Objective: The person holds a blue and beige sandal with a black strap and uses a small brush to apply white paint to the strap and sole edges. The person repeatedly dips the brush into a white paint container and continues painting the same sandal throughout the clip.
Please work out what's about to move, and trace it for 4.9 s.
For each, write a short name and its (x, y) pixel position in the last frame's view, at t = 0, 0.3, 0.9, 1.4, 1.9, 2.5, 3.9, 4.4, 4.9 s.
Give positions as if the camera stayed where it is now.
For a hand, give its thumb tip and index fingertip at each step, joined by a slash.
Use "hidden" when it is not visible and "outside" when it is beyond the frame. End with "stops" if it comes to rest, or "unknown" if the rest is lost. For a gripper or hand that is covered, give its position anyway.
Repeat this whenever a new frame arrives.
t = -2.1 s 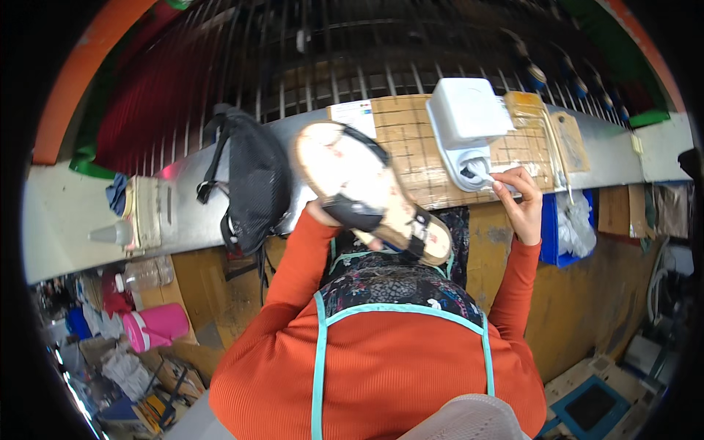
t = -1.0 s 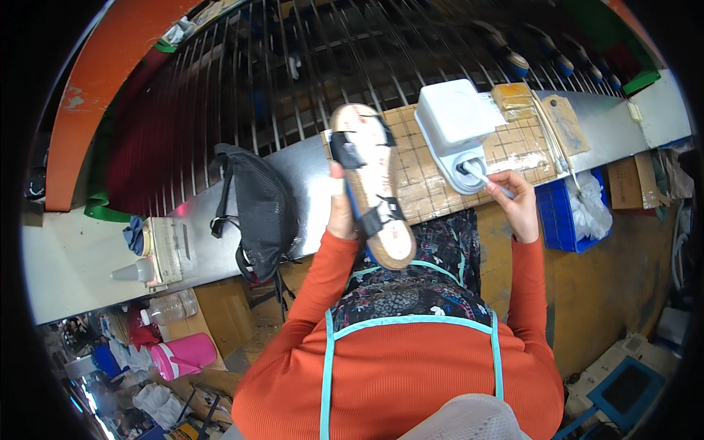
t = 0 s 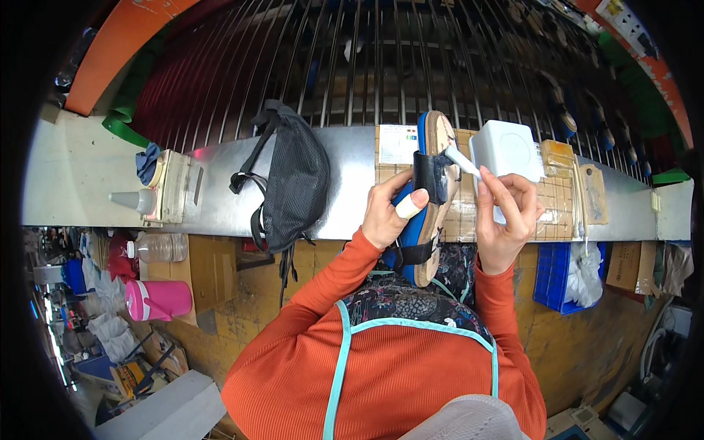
black-strapped sandal on blue last: (426, 198) (428, 197) (435, 194) (435, 207) (423, 201) (421, 193) (425, 169) (405, 166) (404, 166)
small white brush: (466, 165) (466, 166) (475, 176) (474, 178) (456, 186) (451, 194) (463, 189) (449, 224) (446, 214)
left hand: (426, 194)/(421, 175) (425, 192)/(422, 175) (429, 163)/(438, 176) (420, 157)/(450, 169) (412, 172)/(424, 186) (409, 163)/(420, 176) (410, 129)/(429, 142) (391, 132)/(399, 145) (393, 134)/(401, 144)
right hand: (478, 187)/(483, 170) (479, 184)/(482, 167) (494, 187)/(494, 171) (485, 192)/(485, 180) (468, 205)/(472, 190) (462, 208)/(465, 193) (476, 206)/(477, 193) (461, 237)/(463, 225) (459, 228)/(461, 216)

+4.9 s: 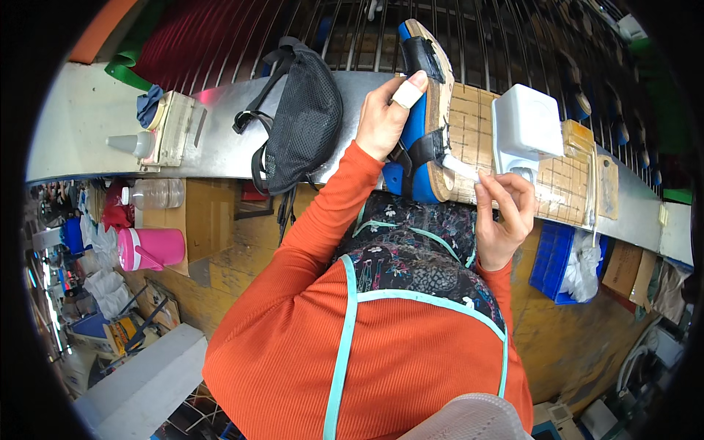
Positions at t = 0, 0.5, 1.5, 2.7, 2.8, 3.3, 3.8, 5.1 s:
black-strapped sandal on blue last: (425, 113) (429, 121) (441, 139) (455, 230) (455, 232) (452, 229) (431, 119) (487, 96)
small white brush: (464, 169) (470, 181) (472, 180) (449, 209) (451, 210) (464, 212) (452, 184) (567, 158)
left hand: (418, 76)/(422, 92) (424, 63)/(436, 81) (439, 73)/(470, 97) (459, 181)/(497, 225) (470, 184)/(504, 244) (462, 184)/(494, 236) (400, 53)/(448, 62) (413, 56)/(456, 65)
right hand: (476, 187)/(481, 174) (486, 191)/(488, 178) (491, 186)/(490, 172) (474, 197)/(460, 190) (474, 196)/(462, 188) (491, 200)/(481, 191) (475, 197)/(477, 185) (490, 167)/(534, 162)

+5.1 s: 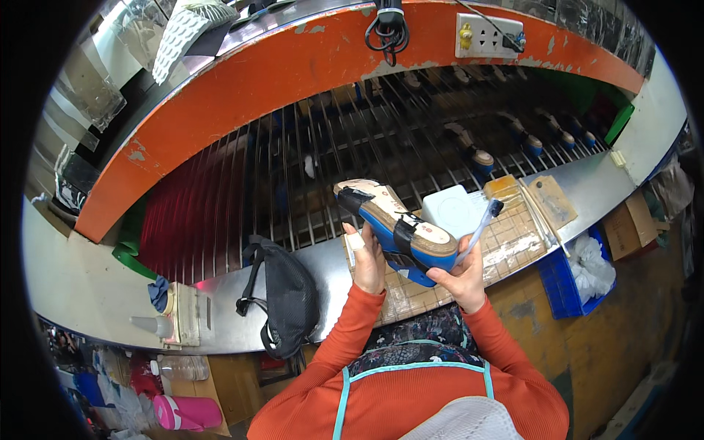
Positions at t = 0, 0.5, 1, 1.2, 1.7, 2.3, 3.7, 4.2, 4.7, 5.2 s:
black-strapped sandal on blue last: (398, 229) (382, 238) (372, 238) (369, 211) (384, 177) (378, 173) stops
black-strapped sandal on blue last: (475, 153) (475, 153) (475, 153) (475, 153) (475, 153) (475, 153) (409, 309) (341, 292) (341, 278) (412, 277)
small white brush: (480, 229) (420, 240) (465, 229) (518, 232) (511, 246) (516, 163) (483, 271) (480, 261) (483, 268) (479, 244)
left hand: (339, 227)/(376, 209) (356, 233)/(401, 213) (340, 224)/(387, 213) (347, 211)/(386, 207) (363, 185)/(391, 181) (358, 204)/(382, 204) (403, 329)/(428, 293) (352, 328)/(288, 260) (354, 306)/(294, 246) (404, 261)/(398, 244)
right hand: (425, 277)/(458, 250) (438, 245)/(438, 233) (470, 237)/(466, 229) (527, 226)/(520, 223) (518, 240)/(512, 242) (508, 173)/(505, 184) (483, 283)/(471, 292) (487, 264)/(489, 263) (492, 264)/(493, 269) (492, 254)/(497, 245)

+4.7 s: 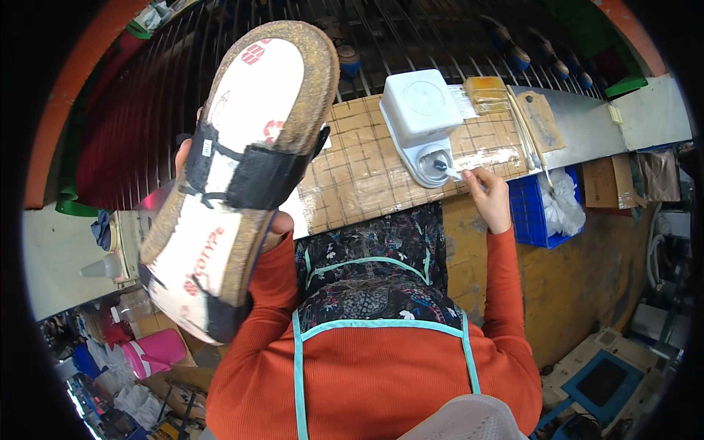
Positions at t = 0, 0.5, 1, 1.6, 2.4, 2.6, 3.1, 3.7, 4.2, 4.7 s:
black-strapped sandal on blue last: (242, 181) (364, 176) (356, 177) (360, 174) (359, 183) (361, 184) (358, 179) (358, 181) (349, 174) (345, 174)
small white brush: (454, 174) (457, 144) (397, 140) (413, 107) (409, 131) (411, 134) (412, 145) (416, 142) (419, 192) (396, 160)
left hand: (277, 217)/(201, 140) (355, 153)/(348, 130) (348, 159)/(343, 139) (359, 164)/(352, 142) (353, 161)/(356, 143) (356, 162)/(359, 143) (351, 154)/(357, 135) (351, 157)/(356, 139) (342, 146)/(336, 126) (340, 155)/(346, 141)
right hand: (466, 172)/(466, 177) (471, 159)/(480, 150) (412, 155)/(414, 140) (426, 123)/(431, 107) (430, 141)/(430, 123) (432, 143)/(433, 125) (437, 150)/(433, 135) (433, 154)/(433, 135) (425, 193)/(419, 179) (413, 176)/(417, 160)

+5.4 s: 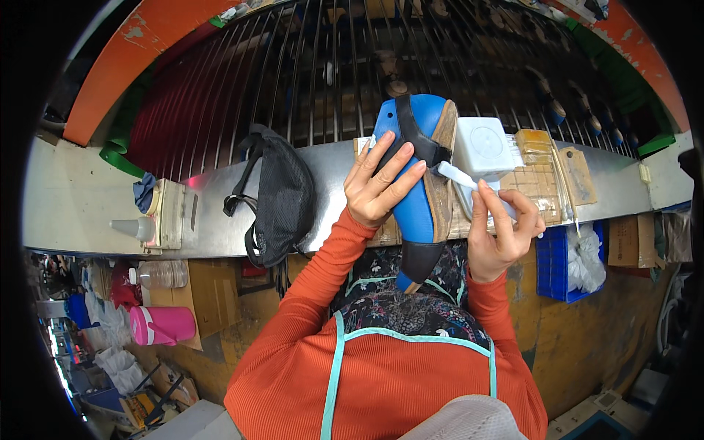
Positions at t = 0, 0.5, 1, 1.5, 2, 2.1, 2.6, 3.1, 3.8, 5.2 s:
black-strapped sandal on blue last: (420, 190) (422, 191) (415, 183) (416, 183) (414, 178) (414, 176) (412, 177) (431, 186) (414, 169) (409, 169)
small white brush: (461, 178) (463, 186) (457, 205) (454, 222) (462, 213) (458, 213) (474, 221) (509, 223) (468, 228) (451, 217)
left hand: (412, 174)/(423, 164) (412, 171)/(424, 159) (404, 162)/(413, 148) (408, 158)/(411, 141) (403, 157)/(403, 136) (403, 155)/(404, 136) (400, 157)/(408, 136) (417, 167)/(432, 150) (400, 151)/(394, 125) (395, 149)/(395, 124)
right hand: (472, 195)/(483, 182) (477, 197)/(481, 183) (470, 213)/(474, 200) (467, 229)/(469, 218) (470, 222)/(475, 211) (470, 221)/(475, 210) (481, 230)/(468, 230) (502, 225)/(478, 222) (473, 242)/(475, 228) (457, 226)/(463, 210)

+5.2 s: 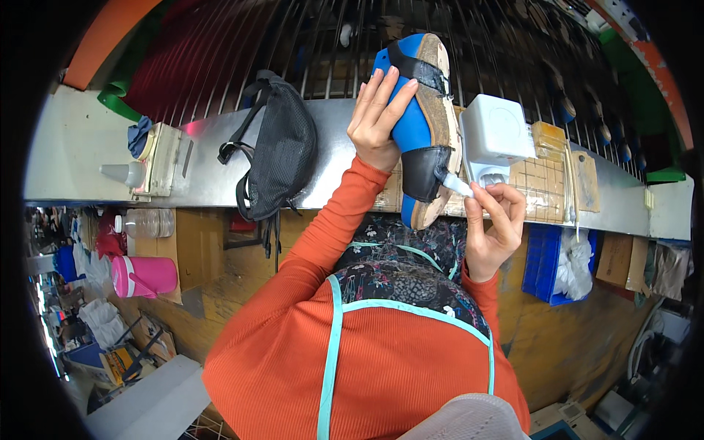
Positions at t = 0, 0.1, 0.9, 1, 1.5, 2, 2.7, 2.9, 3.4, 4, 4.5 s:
black-strapped sandal on blue last: (422, 130) (422, 129) (423, 124) (417, 127) (422, 148) (423, 143) (413, 134) (412, 132) (419, 124) (445, 139) (452, 153)
small white brush: (460, 187) (460, 186) (468, 165) (448, 195) (504, 191) (482, 211) (467, 186) (468, 180) (472, 183) (491, 154) (488, 149)
left hand: (410, 108)/(416, 81) (411, 106)/(417, 80) (419, 105)/(408, 67) (416, 108)/(402, 71) (422, 136)/(417, 99) (414, 133)/(417, 100) (397, 126)/(405, 93) (395, 122)/(403, 90) (403, 118)/(408, 81) (430, 146)/(430, 103) (432, 202)/(443, 158)
right hand: (464, 198)/(473, 182) (464, 199)/(473, 183) (474, 183)/(484, 167) (470, 201)/(479, 190) (511, 204)/(513, 199) (489, 223)/(493, 213) (473, 206)/(481, 190) (475, 202)/(483, 188) (475, 198)/(484, 185) (500, 169)/(507, 154) (502, 163)/(505, 146)

